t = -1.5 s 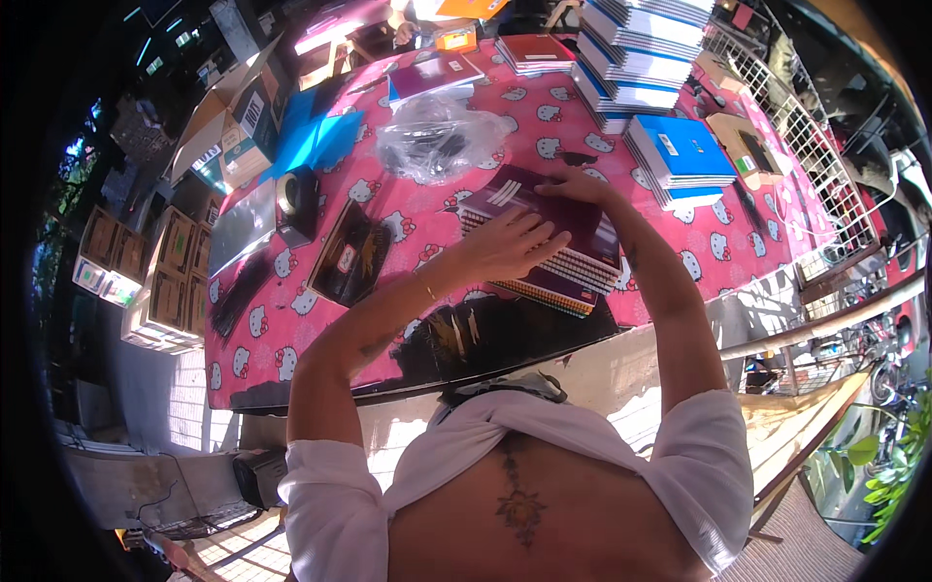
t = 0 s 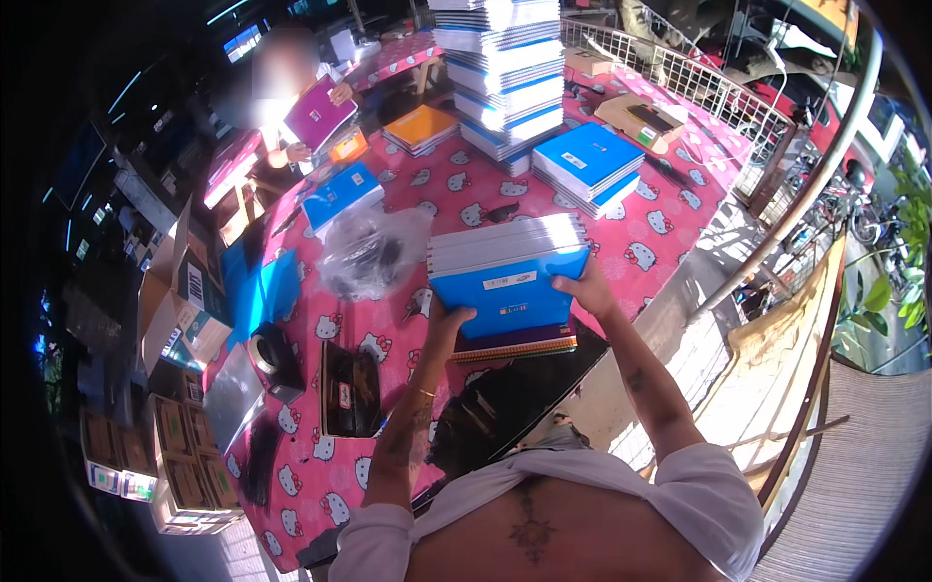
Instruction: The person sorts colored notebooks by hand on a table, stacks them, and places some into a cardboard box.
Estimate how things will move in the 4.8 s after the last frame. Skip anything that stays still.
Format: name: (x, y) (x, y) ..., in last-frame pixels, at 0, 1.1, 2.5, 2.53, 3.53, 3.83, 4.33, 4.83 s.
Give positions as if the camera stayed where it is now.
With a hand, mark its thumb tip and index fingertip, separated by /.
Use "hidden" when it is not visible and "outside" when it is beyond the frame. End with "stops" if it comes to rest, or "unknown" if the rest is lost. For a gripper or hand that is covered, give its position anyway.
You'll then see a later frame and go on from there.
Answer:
bundle of spiral notebooks with blue and purple covers: (508, 281) (590, 150) (634, 153) stops
bundle of spiral notebooks with blue and purple covers: (515, 343) (515, 343) (513, 346) (515, 342) (497, 300) (588, 126) (609, 121) (598, 125)
left hand: (470, 310)/(461, 280) (574, 153)/(542, 164) (547, 415)/(553, 387) (543, 407)/(544, 376) (486, 351)/(465, 334) (526, 145)/(514, 125) (561, 108)/(555, 101) (555, 132)/(527, 141)
right hand: (550, 283)/(559, 234) (596, 125)/(598, 137) (543, 303)/(535, 311) (546, 288)/(531, 302) (533, 293)/(528, 246) (613, 127)/(610, 137) (627, 133)/(615, 142) (646, 117)/(640, 122)

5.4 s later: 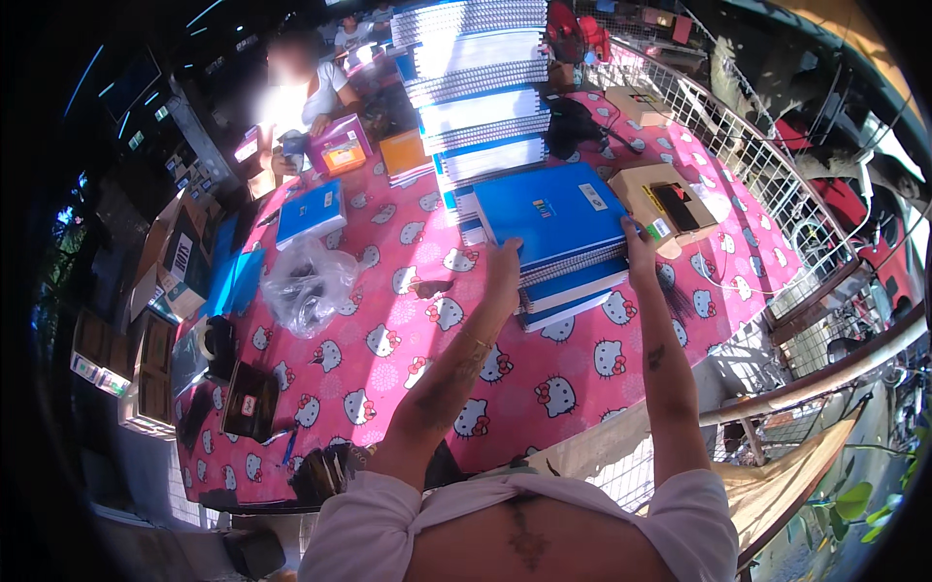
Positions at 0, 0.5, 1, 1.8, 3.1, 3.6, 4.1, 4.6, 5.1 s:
stack of unbound notebooks with blue cover: hidden hidden hidden hidden (153, 275) (153, 275) (189, 281) (176, 267) (159, 267)
left hand: (515, 239)/(511, 236) (355, 403)/(351, 390) (244, 555)/(246, 548) (205, 524)/(204, 520) (125, 378)/(126, 369) (131, 295)/(130, 283) (146, 294)/(144, 287) (151, 293)/(146, 282) (152, 300)/(145, 284)
right hand: (623, 217)/(624, 217) (658, 221)/(652, 220) (296, 435)/(290, 425) (190, 428)/(186, 409) (114, 316)/(114, 308) (171, 245)/(181, 241) (195, 271)/(212, 275) (183, 263)/(200, 261) (171, 263)/(185, 250)

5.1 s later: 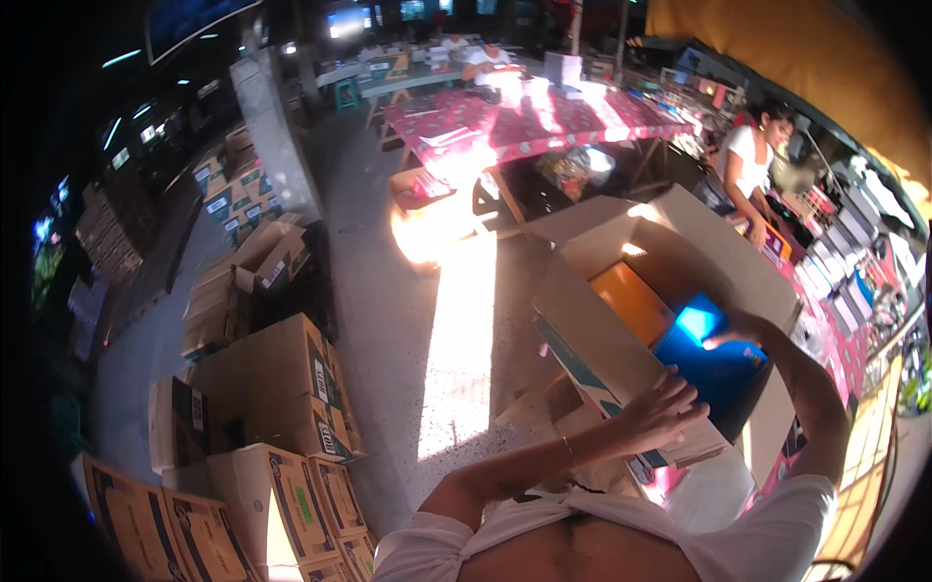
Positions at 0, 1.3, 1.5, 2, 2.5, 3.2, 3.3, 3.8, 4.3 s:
stack of unbound notebooks with blue cover: (709, 356) (829, 375) (811, 386) (864, 406) (857, 387) (847, 361) (845, 359) (848, 359) (792, 402)
blue punched cover sheet: hidden (781, 284) (838, 386) (715, 490) stops
black slotted binding stand: (815, 431) (815, 431) (815, 431) (815, 431) (815, 431) (815, 431) (815, 431) (812, 438) (813, 476)
left hand: (672, 435)/(694, 404) (836, 400)/(835, 364) (838, 415)/(841, 389) (700, 492)/(707, 461) (827, 369)/(829, 374) (833, 355)/(827, 352) (836, 351)/(825, 349) (849, 333)/(839, 336) (804, 378)/(793, 382)
right hand: (699, 346)/(696, 323) (816, 416)/(795, 396) (814, 427)/(796, 406) (868, 455)/(864, 441) (863, 425)/(857, 422) (861, 387)/(859, 389) (860, 386)/(856, 388) (820, 452)/(826, 443) (818, 497)/(826, 488)

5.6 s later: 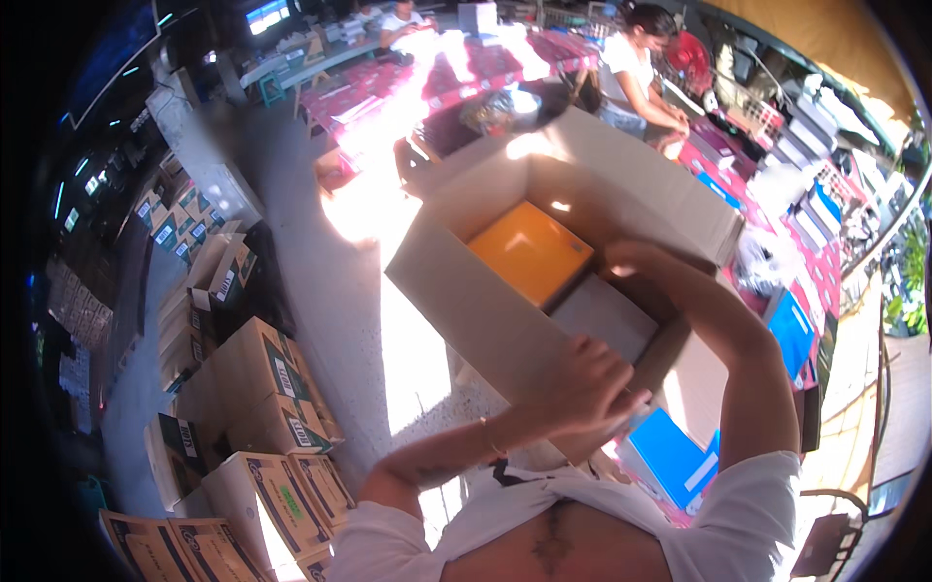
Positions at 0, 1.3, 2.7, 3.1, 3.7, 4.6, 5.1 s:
blue punched cover sheet: (676, 455) (676, 455) (676, 455) (676, 455) (670, 438) (819, 525) (824, 510)
stack of punched lined pages and covers: (600, 320) (571, 303) (832, 399) (843, 538) (757, 580) hidden hidden
left hand: (644, 398)/(617, 383) (645, 399)/(632, 372) (742, 367)/(753, 257) (804, 514)/(822, 472) (691, 449)/(705, 423) (849, 500)/(854, 481) (822, 486)/(813, 488)
right hand: (602, 275)/(608, 271) (606, 292)/(610, 300) (832, 443)/(890, 333) (821, 567)/(836, 491) outside outside/(803, 572) (836, 525)/(830, 513)

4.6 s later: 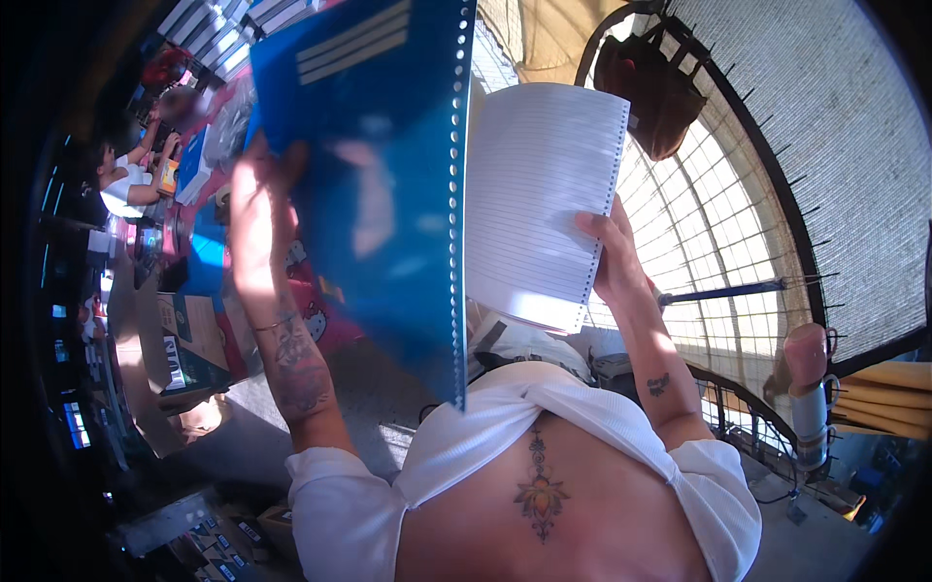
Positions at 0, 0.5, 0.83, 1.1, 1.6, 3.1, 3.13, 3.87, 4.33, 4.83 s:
blue punched cover sheet: (371, 189) (480, 100) (420, 24) (343, 21) (260, 113) (248, 113) (248, 110) hidden hidden hidden
stack of punched lined pages and covers: (543, 204) (510, 119) (444, 40) (355, 30) (264, 107) stops
single unbound blue notebook: hidden hidden hidden hidden hidden (249, 102) (250, 96) (323, 31) (333, 35) (354, 73)
black slotted binding stand: (348, 132) (348, 132) (348, 132) (348, 132) (348, 132) (371, 90) (371, 90) (359, 86) stops
left hand: (297, 145)/(300, 118) (431, 111)/(448, 120) (379, 52)/(402, 55) (304, 41)/(317, 49) (235, 114)/(226, 127) (268, 108)/(262, 109) (262, 106)/(256, 107) (307, 18)/(300, 19) (325, 27)/(316, 29) (345, 111)/(338, 135)
right hand: (583, 217)/(583, 190) (540, 88)/(521, 91) (465, 7)/(448, 20) outside/(371, 2) (287, 80)/(284, 90) (357, 63)/(346, 68) (359, 64)/(346, 69) (342, 48)/(333, 53) (350, 50)/(338, 58) (369, 58)/(356, 60)

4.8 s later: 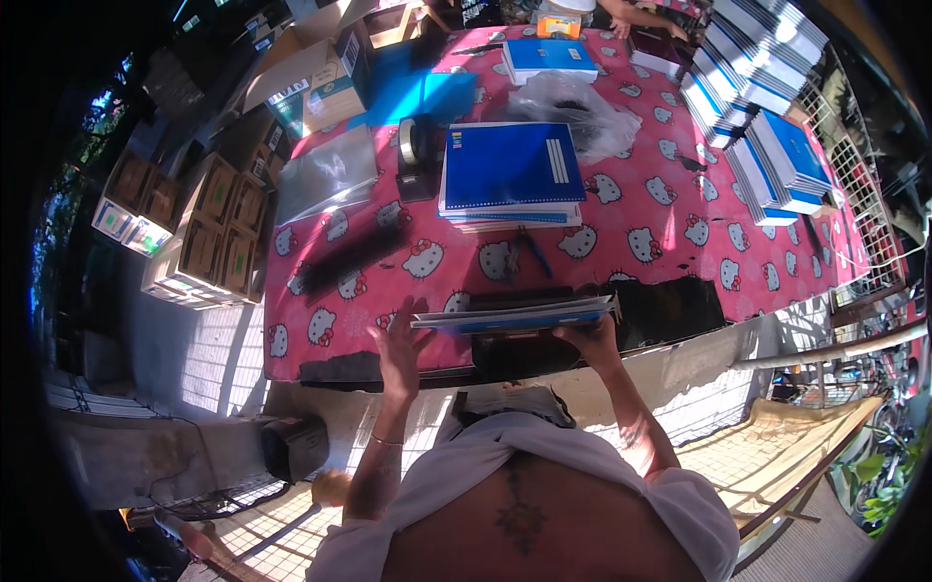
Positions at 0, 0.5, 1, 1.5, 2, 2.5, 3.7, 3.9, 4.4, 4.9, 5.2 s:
single unbound blue notebook: (513, 316) (614, 288) (519, 264) (531, 266) (549, 270) (549, 280) (557, 268) (554, 271) (544, 270) stops
black spiral binding coil: hidden hidden hidden hidden (459, 266) (420, 251) (462, 247) (459, 245) (465, 254) (476, 249) (488, 247)
left hand: (389, 319)/(406, 295) (418, 310)/(418, 289) (338, 221)/(337, 216) (447, 281)/(457, 275) (467, 279)/(471, 270) (415, 266)/(414, 251) (457, 261)/(462, 241) (458, 258)/(459, 246) (488, 292)/(462, 252) (507, 306)/(483, 262) (512, 309)/(496, 263)
right hand: (555, 334)/(566, 311) (650, 322)/(672, 296) (565, 273)/(588, 243) (568, 281)/(584, 261) (602, 286)/(629, 248) (479, 270)/(474, 248) (480, 262)/(482, 250) (489, 262)/(486, 247) (512, 262)/(505, 242) (539, 266)/(527, 248) (542, 264)/(531, 249)

